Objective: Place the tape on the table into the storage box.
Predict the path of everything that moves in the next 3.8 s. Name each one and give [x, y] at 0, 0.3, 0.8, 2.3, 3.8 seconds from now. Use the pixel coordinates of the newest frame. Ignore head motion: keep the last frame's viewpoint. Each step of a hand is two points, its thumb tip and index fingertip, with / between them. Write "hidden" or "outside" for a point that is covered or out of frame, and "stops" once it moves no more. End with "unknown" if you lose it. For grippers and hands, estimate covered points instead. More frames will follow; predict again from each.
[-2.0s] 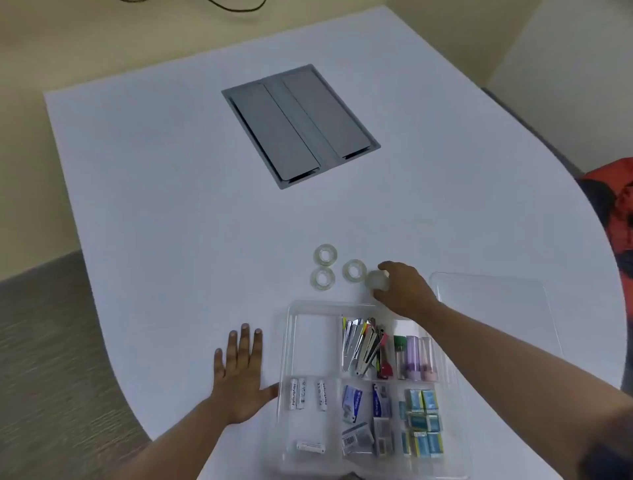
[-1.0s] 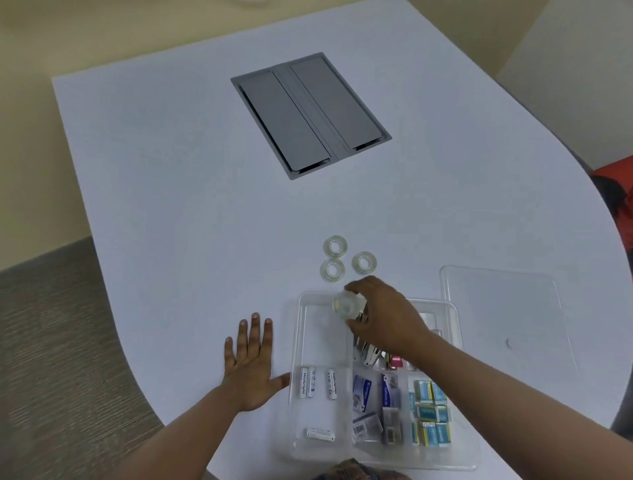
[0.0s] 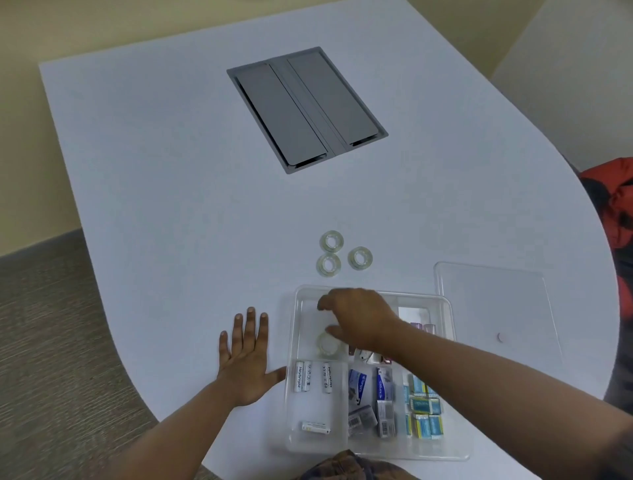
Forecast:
clear tape roll: [360, 258] [360, 258] [361, 260] [315, 331] [316, 333]
left hand: [289, 368]/[260, 314] [288, 367]/[260, 314] [289, 367]/[260, 315] [288, 367]/[259, 314] [341, 269]/[325, 253]
right hand: [326, 324]/[319, 303] [360, 265]/[355, 251] [374, 270]/[359, 258] [316, 343]/[317, 333] [371, 321]/[379, 284]

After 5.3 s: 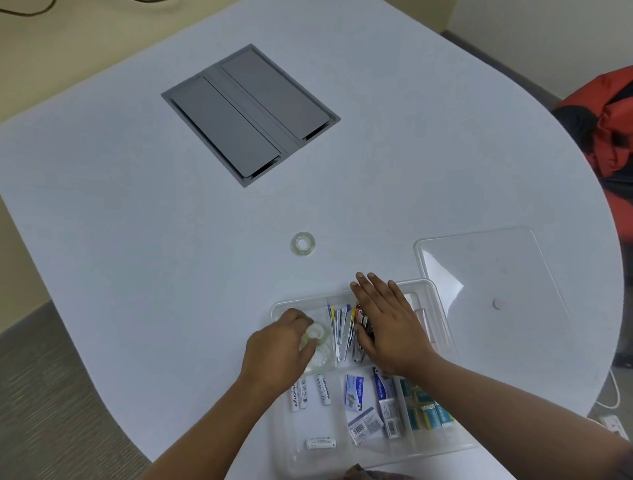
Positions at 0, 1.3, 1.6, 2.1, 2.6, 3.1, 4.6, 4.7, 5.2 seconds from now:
clear tape roll: [303, 243] [295, 248] [297, 317] [294, 328] [294, 328] [294, 328] [308, 323] stops
left hand: [315, 337]/[313, 322] [314, 293]/[301, 261] [316, 365]/[305, 331] [299, 366]/[292, 337] [267, 387]/[223, 352] [268, 388]/[227, 351] stops
right hand: [358, 320]/[355, 281] [358, 320]/[355, 280] [355, 320]/[355, 281] [347, 330]/[343, 298] [319, 348]/[309, 321] [331, 346]/[305, 332] [330, 323]/[306, 313] [329, 324]/[304, 314] [312, 324]/[306, 321]

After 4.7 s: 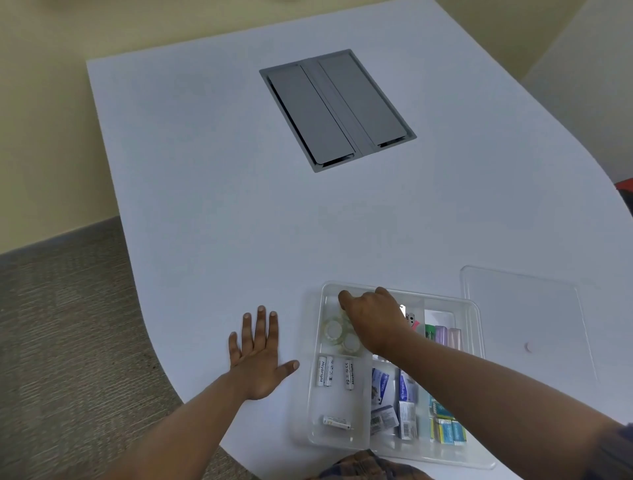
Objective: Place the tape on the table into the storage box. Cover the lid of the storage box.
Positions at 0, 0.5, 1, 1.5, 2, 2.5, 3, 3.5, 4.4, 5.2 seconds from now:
clear tape roll: [333, 330] [333, 330] [336, 331] [349, 339] stops
clear plastic lid: [528, 343] [528, 343] [528, 343] [528, 343] [528, 343] [528, 343] [531, 348] [534, 344] [507, 264] [405, 363]
left hand: [297, 360]/[270, 314] [297, 360]/[270, 313] [297, 360]/[269, 313] [298, 361]/[270, 313] [297, 360]/[270, 313] [298, 360]/[267, 314] [297, 358]/[268, 312] [335, 320]/[321, 287] [368, 247]/[340, 206] [351, 396]/[337, 325]
right hand: [370, 316]/[350, 300] [358, 311]/[351, 306] [353, 328]/[345, 332] [369, 335]/[358, 335] [367, 348]/[361, 344] [463, 342]/[465, 326] [483, 400]/[488, 392] [496, 417]/[494, 418] outside [492, 315]/[504, 298]

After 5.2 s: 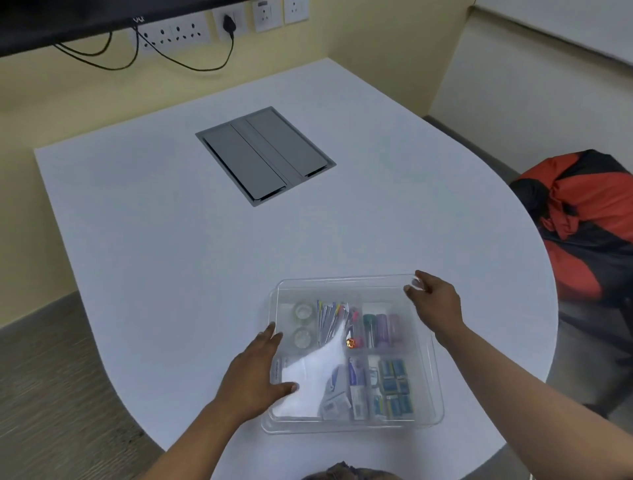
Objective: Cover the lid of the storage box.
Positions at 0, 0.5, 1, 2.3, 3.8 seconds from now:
clear plastic lid: [353, 349] [350, 350] [349, 347] [346, 355] [337, 319]
clear compartment storage box: [348, 358] [348, 358] [348, 358] [346, 360] [337, 326]
left hand: [300, 382]/[281, 325] [297, 390]/[278, 323] [294, 370]/[274, 317] [298, 354]/[267, 314] [273, 383]/[271, 290]
right hand: [406, 288]/[416, 273] [374, 339]/[402, 288] [377, 352]/[401, 282] [374, 370]/[398, 290] [389, 378]/[378, 287]

